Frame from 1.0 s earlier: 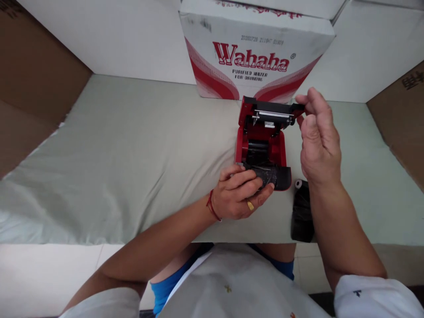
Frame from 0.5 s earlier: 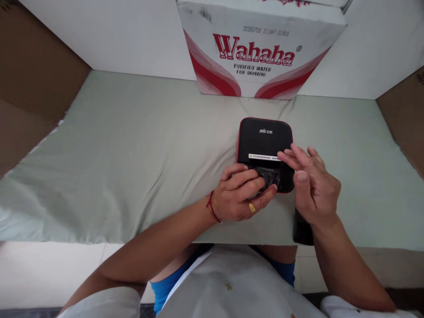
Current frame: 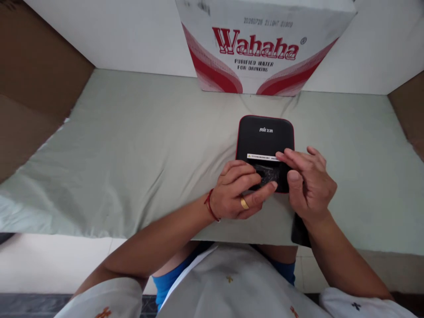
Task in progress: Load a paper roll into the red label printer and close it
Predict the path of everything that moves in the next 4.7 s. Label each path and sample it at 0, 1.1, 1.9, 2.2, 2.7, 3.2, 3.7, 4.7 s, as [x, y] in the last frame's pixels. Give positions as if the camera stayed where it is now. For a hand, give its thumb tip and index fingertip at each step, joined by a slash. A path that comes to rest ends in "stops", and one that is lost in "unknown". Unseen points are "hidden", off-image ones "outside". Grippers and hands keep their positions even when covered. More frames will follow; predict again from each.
black paper roll with shorter tail: hidden hidden [258, 151] [258, 151] [258, 151] [320, 166] [300, 175] [294, 179]
black paper roll with longer tail: [299, 230] [299, 230] [299, 230] [299, 230] [299, 230] [299, 230] [299, 230] [348, 187]
left hand: [265, 196]/[276, 193] [240, 170]/[236, 116] [236, 162]/[235, 121] [226, 142]/[224, 145] [229, 154]/[230, 156] [223, 130]/[237, 137] [218, 129]/[240, 134] [227, 141]/[230, 145]
right hand: [287, 173]/[282, 152] [283, 195]/[270, 184] [292, 185]/[277, 190] [275, 144]/[264, 142] [266, 149]/[265, 149] [317, 180]/[306, 158] [294, 180]/[294, 171] [324, 186]/[317, 161]

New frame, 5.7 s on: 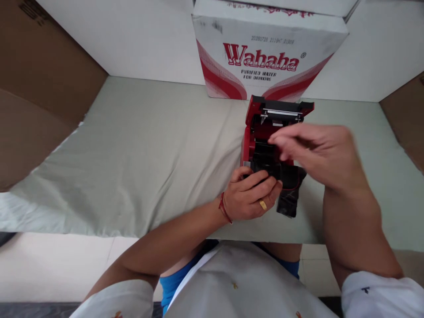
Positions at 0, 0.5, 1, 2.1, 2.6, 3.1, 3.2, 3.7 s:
left hand: [271, 193]/[283, 193] [275, 189]/[281, 191] [274, 192]/[286, 188] [249, 171]/[237, 123] [251, 169]/[243, 119] [250, 169]/[244, 127] [250, 170]/[245, 129] [249, 170]/[246, 130]
right hand: [282, 131]/[272, 134] [311, 131]/[294, 118] [297, 169]/[282, 159] [291, 201]/[267, 180] [284, 192]/[268, 184] [283, 187]/[271, 187] [289, 170]/[275, 167] [277, 147]/[271, 146]

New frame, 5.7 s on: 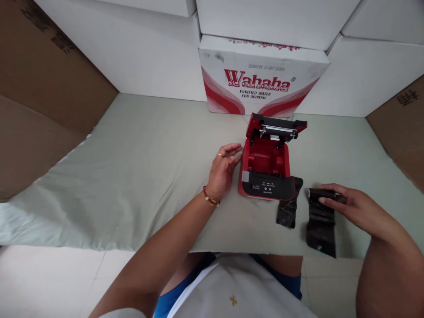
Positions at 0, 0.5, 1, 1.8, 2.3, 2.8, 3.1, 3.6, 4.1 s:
black paper roll with shorter tail: [295, 187] [299, 184] [337, 190] [263, 159] [264, 158] [266, 156] [265, 158] [263, 160] hidden
left hand: [238, 159]/[240, 146] [213, 194]/[213, 201] [208, 221]/[219, 224] [269, 211]/[281, 194] [271, 206]/[283, 192] [273, 205]/[281, 196] [274, 206]/[282, 195] [276, 204]/[285, 192] [275, 203]/[286, 195]
right hand: [320, 198]/[315, 191] [296, 184]/[289, 177] [333, 196]/[318, 180] [269, 155]/[263, 152] [273, 156]/[268, 153] [278, 157]/[272, 146] [274, 154]/[269, 151] [328, 129]/[327, 119] [318, 160]/[297, 148]

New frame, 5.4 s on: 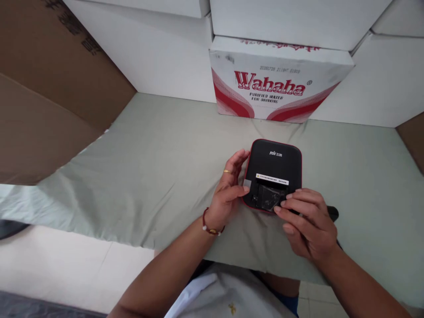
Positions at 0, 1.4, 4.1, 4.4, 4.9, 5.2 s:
black paper roll with shorter tail: hidden [267, 171] [299, 237] stops
black paper roll with longer tail: [332, 214] [332, 214] [332, 203] [274, 168] [269, 165] [269, 169]
left hand: [247, 187]/[244, 152] [250, 187]/[249, 153] [249, 181]/[245, 155] [258, 219]/[272, 202] [267, 227]/[286, 216] [274, 223]/[290, 210]
right hand: [286, 220]/[272, 211] [279, 171]/[273, 172] [310, 207]/[300, 188] [280, 174]/[274, 163] [279, 164]/[273, 161] [300, 153]/[291, 153]

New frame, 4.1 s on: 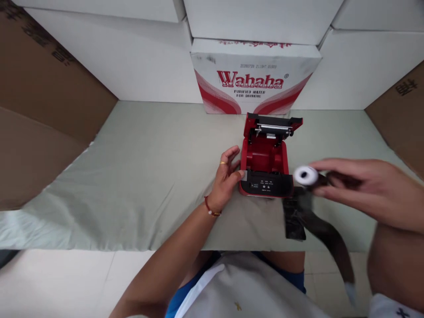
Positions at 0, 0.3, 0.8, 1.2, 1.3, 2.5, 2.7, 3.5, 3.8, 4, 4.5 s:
black paper roll with longer tail: [317, 178] [266, 157] [261, 155] [261, 158] [261, 158] hidden hidden hidden hidden [261, 158] [260, 159]
left hand: [244, 172]/[238, 149] [257, 202]/[267, 183] [266, 209]/[280, 196] [271, 204]/[283, 190] [272, 203]/[282, 191] [241, 176]/[249, 155] [240, 176]/[251, 164] [245, 176]/[238, 137] [247, 177]/[232, 137] [246, 178]/[235, 139] [245, 175]/[242, 143]
right hand: [298, 183]/[290, 170] [271, 161]/[265, 153] [269, 153]/[264, 152] [286, 139]/[278, 140] [321, 117]/[314, 107] [290, 175]/[280, 170] [291, 175]/[280, 171] [282, 200]/[269, 194] [280, 199]/[269, 194] [280, 196]/[273, 195] [273, 155]/[265, 155]

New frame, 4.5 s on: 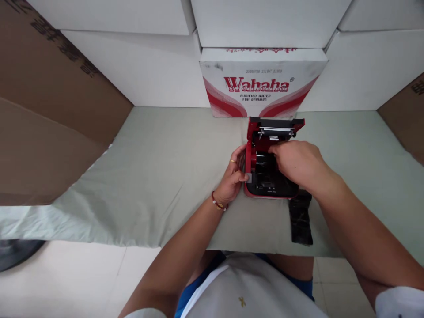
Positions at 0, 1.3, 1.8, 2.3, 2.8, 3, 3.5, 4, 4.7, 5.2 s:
black paper roll with shorter tail: [301, 201] [301, 201] [301, 201] [303, 197] [315, 175] [273, 161] [264, 157] [262, 159] hidden hidden
black paper roll with longer tail: [265, 162] [270, 158] [343, 180] [330, 220] stops
left hand: [250, 177]/[247, 146] [250, 175]/[249, 148] [249, 174]/[249, 147] [249, 173]/[249, 148] [234, 165]/[236, 154] [245, 194]/[245, 171] [270, 204]/[281, 190] [269, 202]/[282, 190] [271, 201]/[282, 193] [242, 172]/[253, 159]
right hand: [278, 157]/[270, 158] [274, 152]/[269, 145] [347, 171]/[333, 174] [305, 199]/[296, 192] [320, 187]/[310, 169] [273, 165]/[264, 154] [266, 156]/[263, 154] [313, 121]/[313, 106] [296, 179]/[281, 170] [302, 170]/[284, 170]

